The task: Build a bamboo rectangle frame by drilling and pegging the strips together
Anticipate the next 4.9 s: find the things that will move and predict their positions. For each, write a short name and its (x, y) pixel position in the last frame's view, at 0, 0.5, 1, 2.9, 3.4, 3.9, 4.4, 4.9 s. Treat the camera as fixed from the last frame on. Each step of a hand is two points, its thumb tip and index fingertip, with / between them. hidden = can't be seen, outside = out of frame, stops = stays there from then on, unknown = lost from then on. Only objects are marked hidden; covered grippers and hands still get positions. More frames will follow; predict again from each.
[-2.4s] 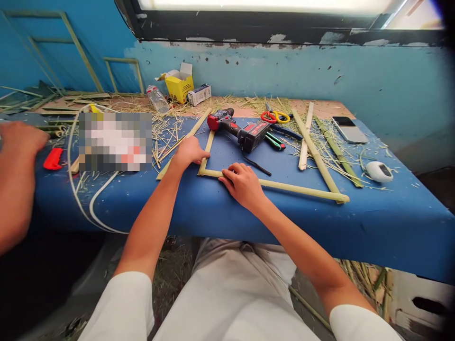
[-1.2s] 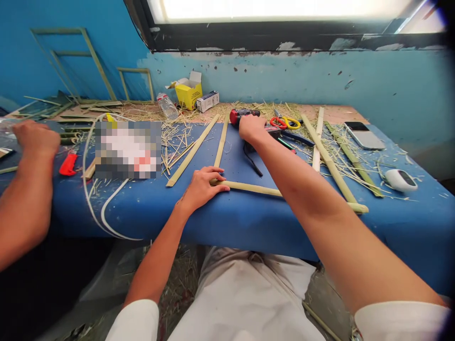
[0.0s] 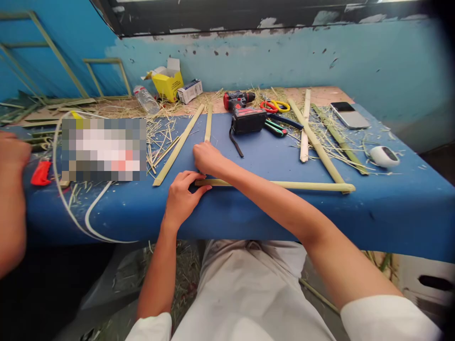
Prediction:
red and black cordless drill: (244, 112) (244, 112) (244, 112) (265, 125) (248, 101) (240, 108) (268, 118) (258, 112)
short flat bamboo strip: (208, 138) (210, 136) (208, 140) (201, 145) stops
left hand: (210, 185)/(207, 178) (212, 185)/(205, 175) (215, 190)/(207, 179) (203, 179)/(207, 178) stops
right hand: (202, 156)/(197, 158) (201, 154)/(200, 147) (201, 155)/(201, 149) (248, 127)/(252, 129) (239, 123)/(241, 102) (237, 125)/(235, 106) (254, 139)/(265, 116) (250, 135)/(260, 111)

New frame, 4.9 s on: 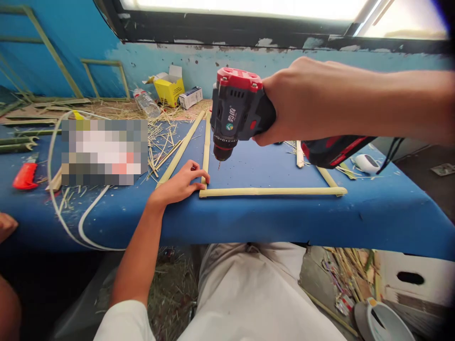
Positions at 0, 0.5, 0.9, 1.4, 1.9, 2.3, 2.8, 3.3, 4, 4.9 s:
red and black cordless drill: (270, 117) (257, 141) (236, 150) (239, 151) (234, 154) (234, 155) (228, 155) (220, 157) (213, 159) (214, 158)
left hand: (206, 183)/(208, 183) (204, 179)/(209, 175) (199, 194)/(199, 186) (203, 196)/(206, 188) (203, 196)/(204, 188) (203, 196)/(204, 188) (203, 198)/(202, 185) (166, 189)/(168, 131) (185, 165)/(191, 130) (171, 153)/(188, 122)
right hand: (261, 138)/(271, 116) (255, 156)/(254, 137) (237, 161)/(233, 146) (238, 161)/(237, 145) (233, 165)/(230, 148) (235, 165)/(233, 147) (230, 163)/(227, 145) (220, 165)/(220, 144) unknown

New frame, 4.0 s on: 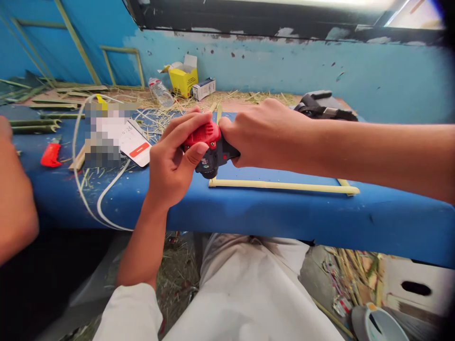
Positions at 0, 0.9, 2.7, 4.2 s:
red and black cordless drill: (229, 148) (228, 149) (236, 148) (241, 148)
left hand: (207, 148)/(215, 116) (195, 135)/(210, 109) (219, 182)/(213, 166) (216, 185)/(215, 182)

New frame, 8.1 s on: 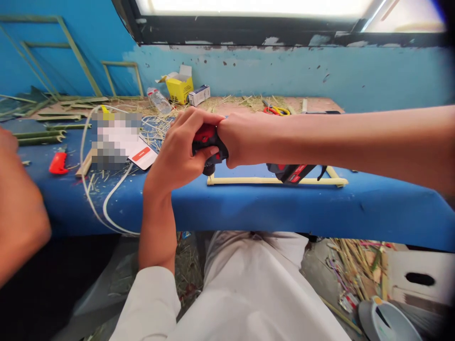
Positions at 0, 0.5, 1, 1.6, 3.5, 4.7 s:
left hand: (215, 152)/(224, 123) (218, 150)/(220, 123) (212, 150)/(224, 124) (211, 148)/(222, 126) (217, 154)/(233, 133) (219, 151)/(233, 129)

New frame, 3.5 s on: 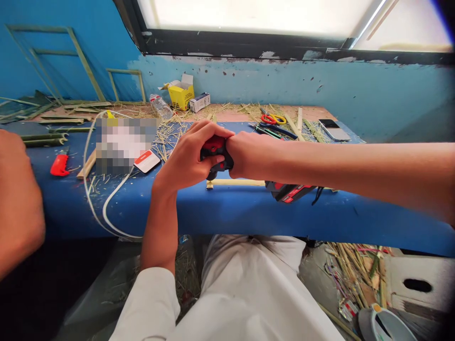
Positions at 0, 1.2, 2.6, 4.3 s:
long rounded bamboo strip: (264, 183) (264, 183) (275, 186) (275, 185)
left hand: (216, 158)/(232, 139) (219, 156)/(232, 136) (304, 191)/(299, 183) (303, 184)/(302, 178)

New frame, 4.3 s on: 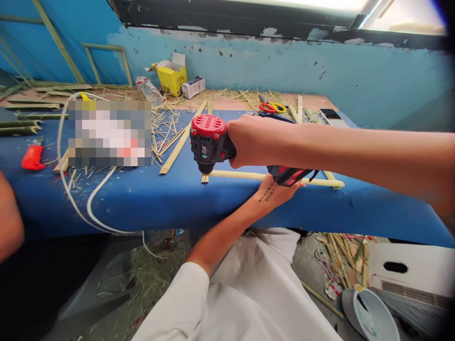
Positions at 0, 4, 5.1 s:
red and black cordless drill: (231, 149) (243, 155) (255, 147)
left hand: (303, 178)/(301, 171) (303, 177)/(294, 174) (293, 182)/(291, 184)
right hand: (236, 164)/(230, 150) (215, 172)/(231, 169) (219, 168)/(238, 155)

